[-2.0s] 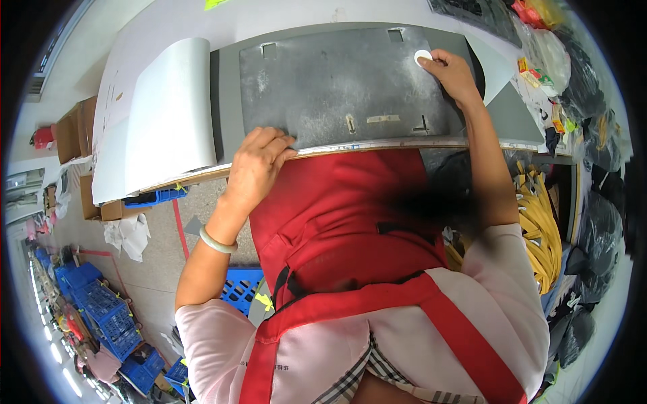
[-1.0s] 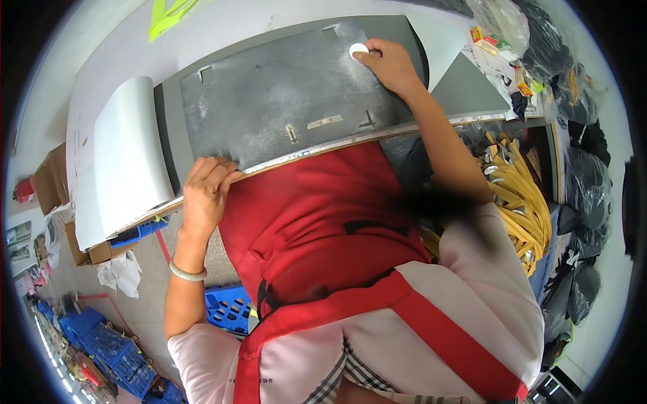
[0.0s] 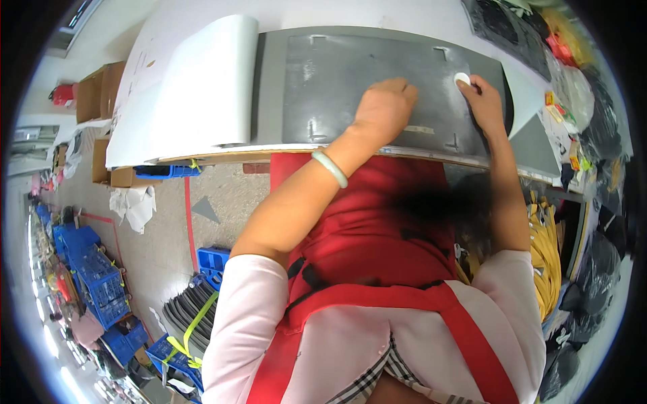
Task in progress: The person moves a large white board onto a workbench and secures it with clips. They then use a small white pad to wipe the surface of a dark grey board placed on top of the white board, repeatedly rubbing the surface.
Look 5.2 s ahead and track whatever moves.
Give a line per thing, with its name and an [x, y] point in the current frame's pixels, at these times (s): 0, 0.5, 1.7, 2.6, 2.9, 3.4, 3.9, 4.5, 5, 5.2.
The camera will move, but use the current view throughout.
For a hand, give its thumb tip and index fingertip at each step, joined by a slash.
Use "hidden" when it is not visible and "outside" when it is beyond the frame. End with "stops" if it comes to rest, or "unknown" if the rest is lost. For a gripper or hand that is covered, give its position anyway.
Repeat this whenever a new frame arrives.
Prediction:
small round white chalk pad: [462, 80] [457, 139] [447, 51] [446, 51] [405, 37] [318, 34] [325, 35] [319, 127] [322, 117] [318, 130]
left hand: [414, 100]/[410, 99] [409, 97]/[414, 82] [409, 101]/[415, 84] [410, 99]/[414, 83] [412, 102]/[415, 85] [418, 103]/[415, 77] [419, 103]/[416, 76] [418, 103]/[420, 85] stops
right hand: [459, 83]/[463, 87] [458, 140]/[460, 139] [448, 50]/[452, 49] [445, 49]/[449, 47] [404, 39]/[405, 33] [317, 33]/[323, 31] [323, 32]/[328, 31] [321, 117]/[324, 113] [325, 121]/[331, 114] [319, 127]/[321, 120]

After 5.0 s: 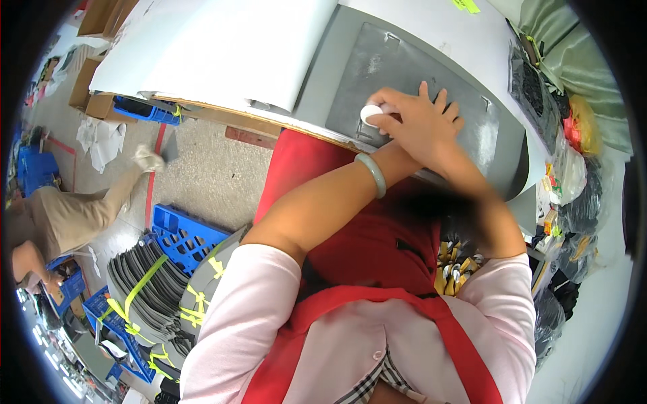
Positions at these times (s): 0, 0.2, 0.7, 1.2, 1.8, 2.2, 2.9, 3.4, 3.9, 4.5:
dark grey template board: [420, 99] [420, 99] [420, 99] [427, 110] [532, 105] [515, 119] [454, 109] [440, 102] [427, 108] [424, 111]
small round white chalk pad: [371, 115] [364, 127] [478, 113] [496, 118] [562, 183] [544, 187] [522, 148] [500, 127] [493, 122] [493, 125]
grey sheet with white backing: [329, 69] [329, 69] [329, 69] [329, 69] [401, 94] [314, 12] [228, 42] [237, 26] stops
left hand: [452, 134]/[458, 117] [453, 135]/[458, 119] [450, 134]/[454, 118] [456, 145]/[470, 140] [511, 172]/[518, 159] unknown
right hand: [375, 122]/[379, 116] [369, 126]/[370, 118] [478, 112]/[478, 112] [498, 121]/[495, 117] [561, 183]/[557, 168] [547, 187]/[539, 173] [523, 150]/[516, 140] [499, 126]/[499, 132] [493, 122]/[491, 127] [492, 124]/[490, 128]

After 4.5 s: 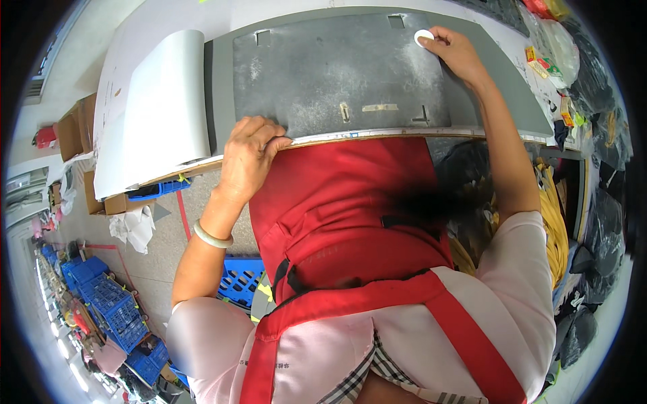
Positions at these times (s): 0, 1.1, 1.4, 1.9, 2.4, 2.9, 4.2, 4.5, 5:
small round white chalk pad: [424, 38] [420, 37] [419, 37] [429, 40] [430, 112] [433, 109] [407, 18] [388, 2] [263, 30]
left hand: [286, 142]/[279, 133] [285, 141]/[279, 135] [284, 141]/[279, 133] [370, 75]/[367, 76] [368, 73]/[371, 56] [367, 72]/[370, 56] [369, 76]/[369, 57] [372, 77]/[370, 57] [380, 79]/[372, 51]
right hand: [420, 39]/[425, 44] [415, 39]/[421, 42] [416, 39]/[421, 39] [424, 39]/[429, 43] [431, 113]/[431, 111] [433, 110]/[436, 106] [403, 18]/[407, 15] [383, 2]/outside [261, 31]/[264, 27]

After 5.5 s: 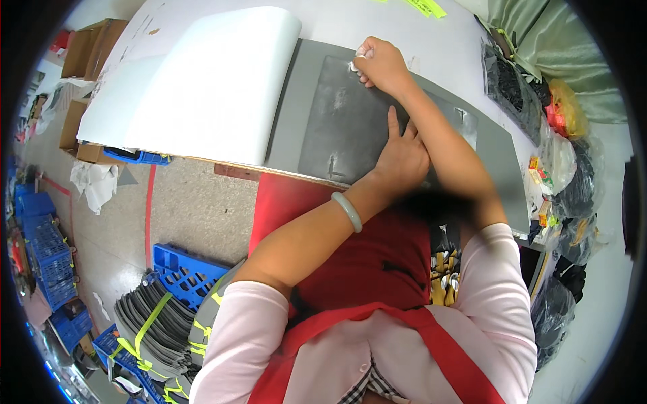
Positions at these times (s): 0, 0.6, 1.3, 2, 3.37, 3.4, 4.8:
dark grey template board: [389, 125] [389, 125] [389, 125] [391, 125] [405, 103] [406, 103] [423, 115]
small round white chalk pad: [356, 64] [338, 163] [338, 167] [481, 136] [485, 130] [486, 130] [511, 162]
grey sheet with white backing: [293, 106] [293, 106] [293, 106] [293, 106] [293, 106] [293, 106] [341, 164]
left hand: [430, 156]/[433, 129] [429, 151]/[432, 134] [429, 149]/[428, 135] [423, 150]/[426, 132] [384, 187]/[390, 180] [384, 186]/[391, 180] [455, 202]/[458, 193]
right hand: [356, 60]/[358, 60] [337, 156]/[339, 155] [341, 161]/[345, 152] [483, 137]/[477, 136] [486, 131]/[479, 131] [486, 132]/[479, 131] [512, 163]/[504, 155]

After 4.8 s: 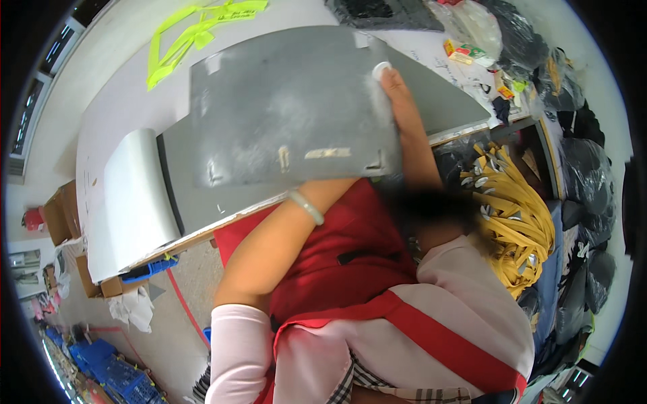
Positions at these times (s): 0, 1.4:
dark grey template board: [288, 103] [312, 104]
grey sheet with white backing: [238, 197] [145, 204]
left hand: [364, 152]/[363, 142] [109, 273]/[107, 279]
right hand: [382, 71]/[372, 71] [384, 81]/[384, 77]

